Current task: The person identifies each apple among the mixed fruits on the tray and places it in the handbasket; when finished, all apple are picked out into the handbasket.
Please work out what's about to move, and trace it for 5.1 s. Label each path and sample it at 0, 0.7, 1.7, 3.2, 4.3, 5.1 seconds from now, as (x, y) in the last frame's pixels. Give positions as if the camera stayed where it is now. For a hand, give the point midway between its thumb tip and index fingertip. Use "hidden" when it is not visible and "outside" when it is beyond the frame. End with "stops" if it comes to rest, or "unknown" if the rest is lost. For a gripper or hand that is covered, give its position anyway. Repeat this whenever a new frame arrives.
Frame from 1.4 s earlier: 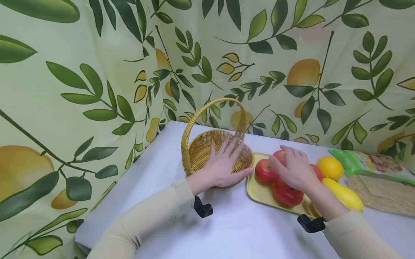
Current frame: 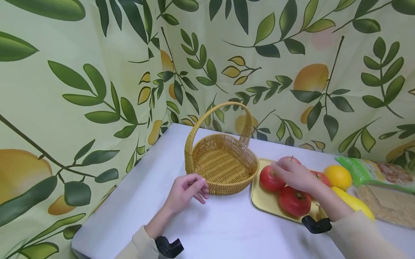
red apple: (272, 179) (272, 179) (270, 177) (273, 169) (263, 156) (252, 153)
left hand: (207, 186) (183, 168) (193, 169) stops
right hand: (275, 169) (273, 174) (271, 176) (275, 166) (267, 153) (255, 150)

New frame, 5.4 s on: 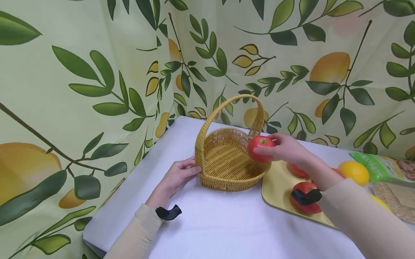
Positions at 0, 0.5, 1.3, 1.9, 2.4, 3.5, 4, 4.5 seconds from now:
red apple: (261, 149) (253, 145) (243, 144) (240, 143) (235, 144) (231, 146) stops
right hand: (263, 145) (255, 142) (245, 139) (242, 139) (236, 141) stops

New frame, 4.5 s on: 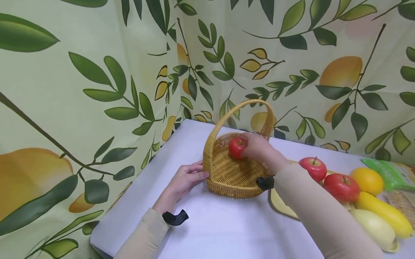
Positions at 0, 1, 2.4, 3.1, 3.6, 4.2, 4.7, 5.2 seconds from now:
red apple: (324, 201) (324, 201) (324, 201) (326, 203) (319, 198) (313, 196) (311, 192) (317, 178)
right hand: (241, 146) (259, 151) (321, 182) (323, 203) (314, 198) (309, 193) (309, 187) (317, 175)

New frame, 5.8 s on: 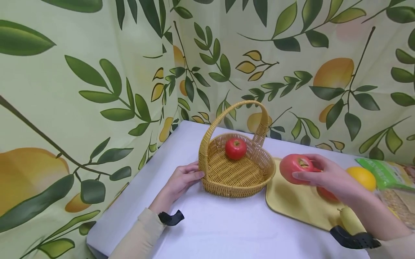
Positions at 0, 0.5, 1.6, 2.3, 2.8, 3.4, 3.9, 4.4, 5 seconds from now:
red apple: (296, 169) (290, 166) (273, 161) (257, 157) (250, 156) (245, 161) (239, 165) (232, 166) (225, 164)
right hand: (302, 166) (295, 162) (277, 156) (261, 153) (253, 152) (246, 156) (240, 159) (233, 161) (226, 160)

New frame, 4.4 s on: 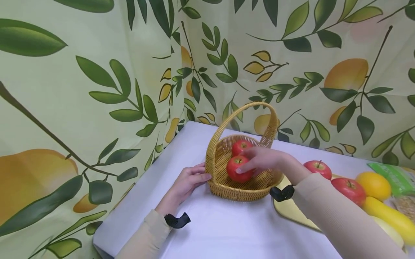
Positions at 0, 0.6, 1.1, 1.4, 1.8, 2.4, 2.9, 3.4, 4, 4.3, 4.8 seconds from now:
red apple: (239, 169) (233, 166) (227, 164) stops
right hand: (240, 164) (233, 162) (227, 161) (225, 159) (226, 157) (230, 155) (242, 159) (260, 164) (305, 166) (316, 166) (323, 164)

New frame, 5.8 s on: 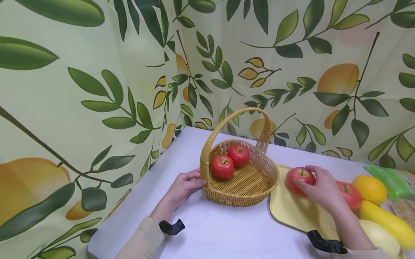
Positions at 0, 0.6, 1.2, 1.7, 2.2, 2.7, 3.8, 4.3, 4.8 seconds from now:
red apple: (300, 181) (298, 180) (298, 180) (298, 181) (298, 178) (301, 170) (291, 163) (281, 162) (272, 162)
right hand: (305, 175) (301, 174) (305, 173) (303, 178) (304, 178) (308, 171) (294, 161) (283, 160) (273, 161)

